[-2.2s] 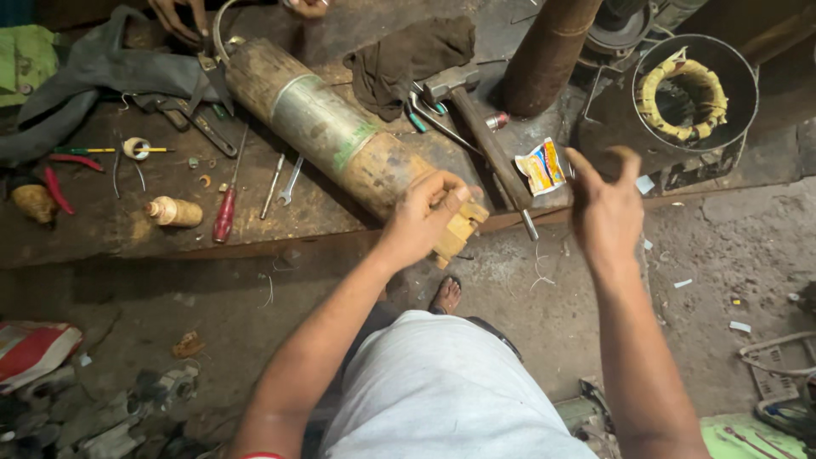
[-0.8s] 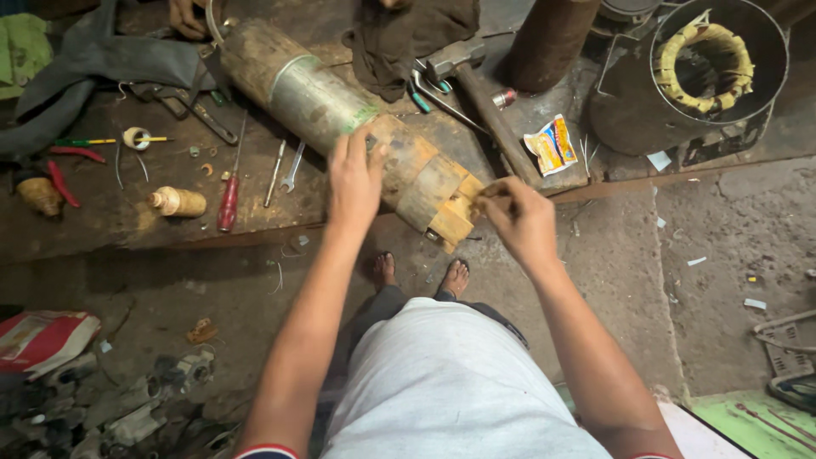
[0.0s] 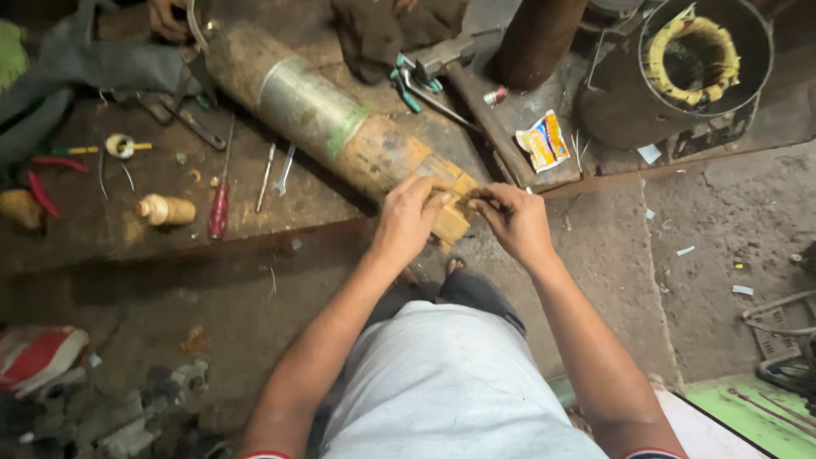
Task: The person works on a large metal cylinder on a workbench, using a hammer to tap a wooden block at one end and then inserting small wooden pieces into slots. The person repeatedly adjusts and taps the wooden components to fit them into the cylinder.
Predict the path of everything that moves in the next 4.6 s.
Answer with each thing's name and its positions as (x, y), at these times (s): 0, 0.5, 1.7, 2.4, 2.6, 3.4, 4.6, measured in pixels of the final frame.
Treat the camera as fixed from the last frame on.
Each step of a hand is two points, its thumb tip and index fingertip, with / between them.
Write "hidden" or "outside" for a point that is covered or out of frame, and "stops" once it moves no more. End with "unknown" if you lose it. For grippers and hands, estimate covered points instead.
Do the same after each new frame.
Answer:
large rusty metal cylinder (pump motor): (339, 133) (353, 135) (360, 131) (356, 128) (353, 128) (349, 123) (339, 123)
left hand: (446, 199)/(443, 189) (457, 201)/(446, 193) (457, 181)/(454, 170) (443, 204)/(439, 197) (445, 204)/(439, 198) (447, 199)/(440, 192) (454, 199)/(443, 197)
right hand: (472, 205)/(477, 193) (466, 196)/(472, 187) (494, 193)/(491, 185) (463, 199)/(463, 176) (487, 156)/(495, 130) (463, 198)/(466, 186) (465, 198)/(467, 187)

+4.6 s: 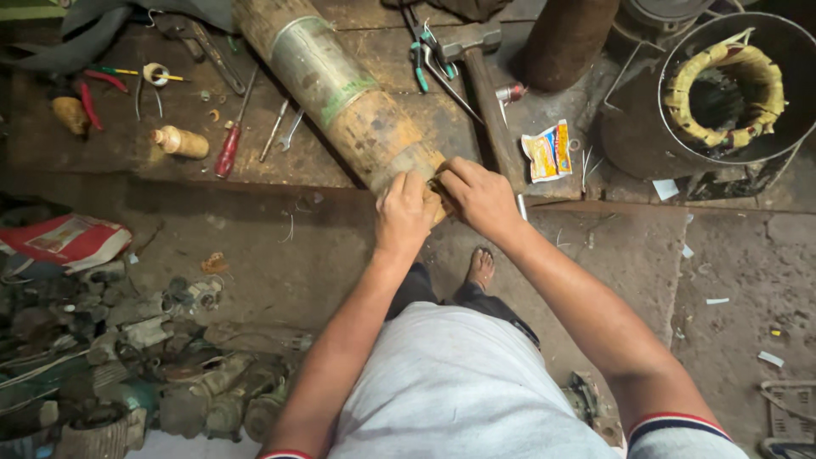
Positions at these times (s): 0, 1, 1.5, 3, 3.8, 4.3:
large rusty metal cylinder (pump motor): (339, 97) (337, 100) (337, 100) (313, 98) stops
left hand: (434, 194)/(420, 189) (360, 190)/(366, 178) (350, 178)/(354, 172) (380, 149)/(379, 132) (370, 128)/(369, 122) (370, 128)/(369, 122)
right hand: (442, 195)/(446, 185) (424, 190)/(431, 184) (417, 194)/(427, 182) (409, 202)/(423, 186) (411, 201)/(419, 192) (417, 201)/(425, 194)

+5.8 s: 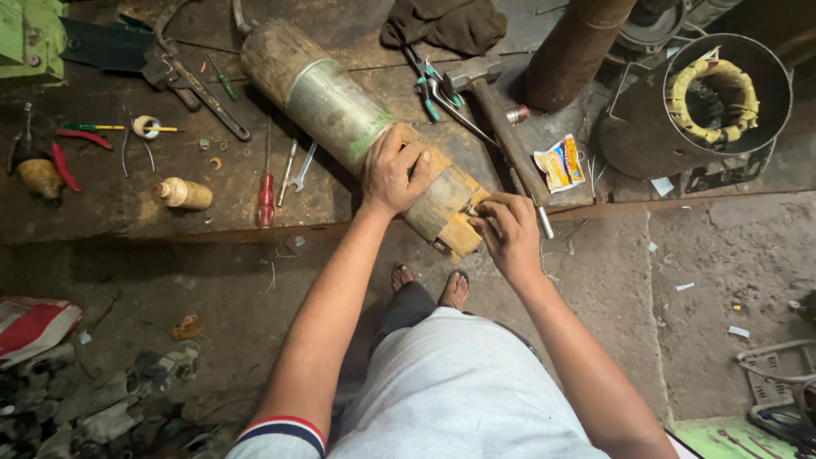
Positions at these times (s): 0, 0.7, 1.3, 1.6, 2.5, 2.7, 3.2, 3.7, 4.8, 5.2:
large rusty metal cylinder (pump motor): (360, 131) (358, 133) (360, 135) (360, 133) (356, 133) (350, 133) (356, 133) (358, 134) (368, 104) (363, 110)
left hand: (429, 153)/(423, 150) (428, 154)/(423, 150) (427, 155)/(421, 154) (426, 155)/(421, 153) (428, 153)/(423, 142) (446, 189)/(428, 158) (457, 216)/(474, 200) (386, 180)/(391, 141) (423, 114)/(422, 99) (429, 129)/(420, 122)
right hand: (472, 218)/(483, 206) (473, 217)/(481, 209) (471, 220)/(482, 206) (473, 219)/(480, 209) (471, 223)/(478, 203) (472, 232)/(477, 208) (500, 229)/(498, 216) (482, 246)/(485, 241) (486, 237)/(490, 232) (444, 266)/(447, 259)

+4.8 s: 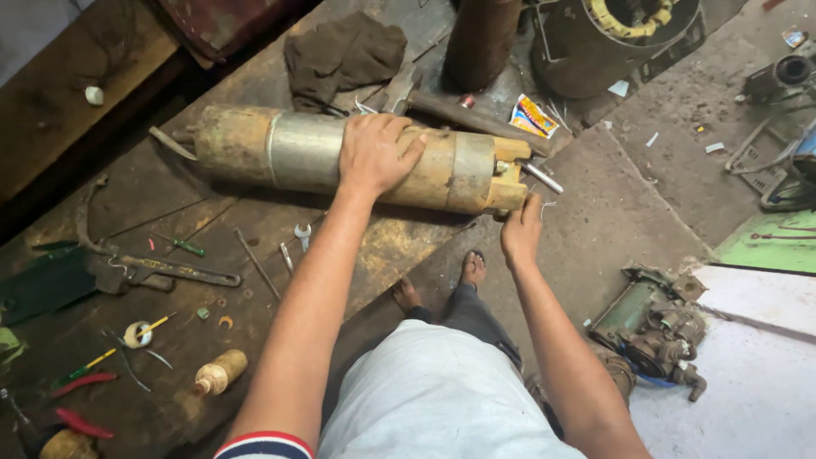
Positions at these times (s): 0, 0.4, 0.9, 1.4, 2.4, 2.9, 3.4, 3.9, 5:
large rusty metal cylinder (pump motor): (357, 158) (352, 166) (359, 153) (354, 163) (373, 138) (376, 138) (375, 140) (353, 137) (324, 159)
left hand: (422, 137)/(407, 124) (428, 146)/(409, 144) (231, 79)/(215, 80) (218, 100)/(198, 128) (490, 201)/(481, 170) (493, 190)/(488, 164) (491, 185)/(485, 160) (485, 189)/(475, 163) (473, 183)/(468, 161)
right hand: (519, 201)/(516, 194) (501, 247)/(497, 240) (499, 258)/(494, 260) (513, 216)/(518, 215) (544, 176)/(547, 172) (514, 188)/(507, 179) (506, 183)/(510, 172) (501, 195)/(495, 181) (229, 301)/(222, 299)

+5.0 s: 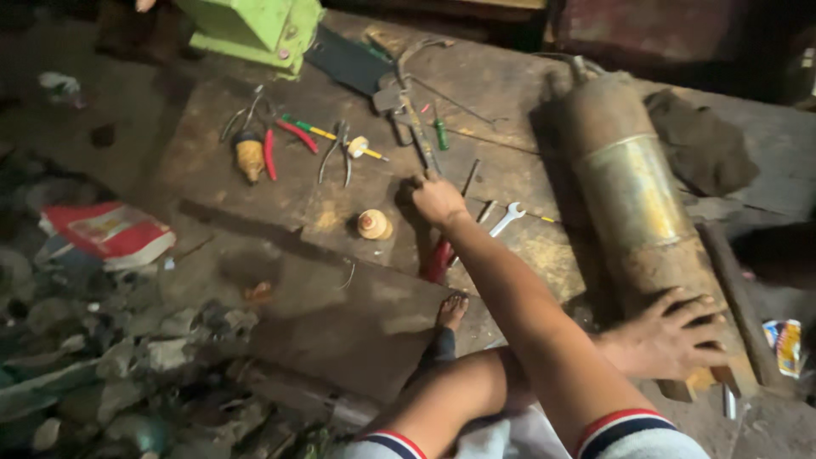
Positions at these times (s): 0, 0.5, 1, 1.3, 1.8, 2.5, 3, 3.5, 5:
large rusty metal cylinder (pump motor): (644, 223) (718, 248) (743, 283) (742, 282) (740, 277) (717, 269) (722, 274) (719, 269) (652, 266)
small greenish hex nut: hidden (780, 399) (753, 417) (754, 417) (756, 417) (738, 403) (745, 414) hidden hidden
left hand: (704, 368)/(727, 353) (719, 403)/(755, 389) (731, 414)/(769, 394) (729, 413)/(768, 391) (731, 409)/(767, 388) (717, 399)/(752, 377) (717, 394)/(749, 381) (744, 420)/(765, 416) (607, 398)/(597, 388)
right hand: (418, 199)/(413, 192) (748, 392)/(778, 377) (743, 426)/(766, 422) (745, 426)/(764, 425) (749, 423)/(773, 420) (732, 408)/(751, 404) (738, 420)/(764, 416) (790, 450)/(800, 451) (738, 422)/(706, 428)

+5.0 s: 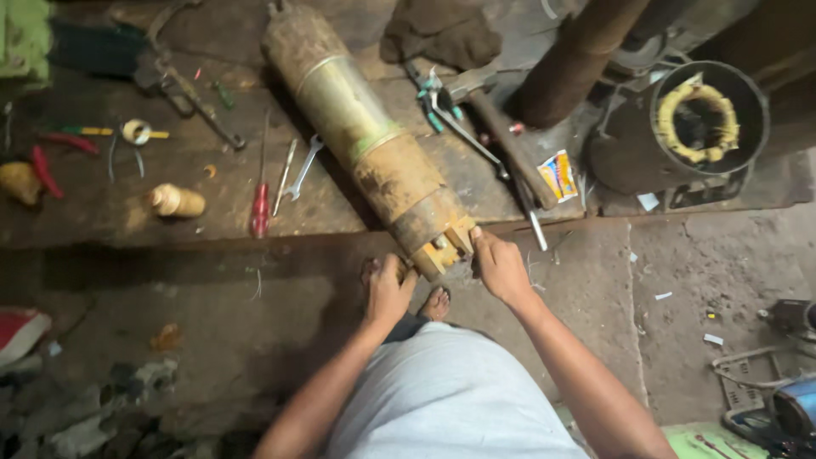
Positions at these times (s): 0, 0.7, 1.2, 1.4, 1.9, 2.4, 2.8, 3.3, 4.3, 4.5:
large rusty metal cylinder (pump motor): (366, 136) (319, 154) (327, 145) (329, 142) (326, 150) (326, 149) (327, 149) (334, 149) (335, 141) (327, 149)
silver offset ring spanner: (468, 136) (468, 136) (468, 136) (468, 136) (468, 136) (468, 136) (468, 136) (447, 124) (479, 219) (459, 227)
left hand: (412, 268)/(403, 264) (388, 276)/(401, 265) (400, 281)/(403, 270) (400, 281)/(403, 268) (398, 282)/(404, 274) (396, 285)/(402, 273) (394, 282)/(400, 270) (385, 275)/(368, 264) (398, 278)/(395, 228) (390, 289)/(388, 234)
right hand: (479, 233)/(474, 252) (402, 258)/(418, 232) (424, 240)/(436, 233) (428, 235)/(436, 225) (421, 241)/(435, 233) (427, 243)/(433, 233) (430, 240)/(436, 230) (462, 150)/(460, 143) (457, 241)/(457, 251) (452, 249)/(456, 242)

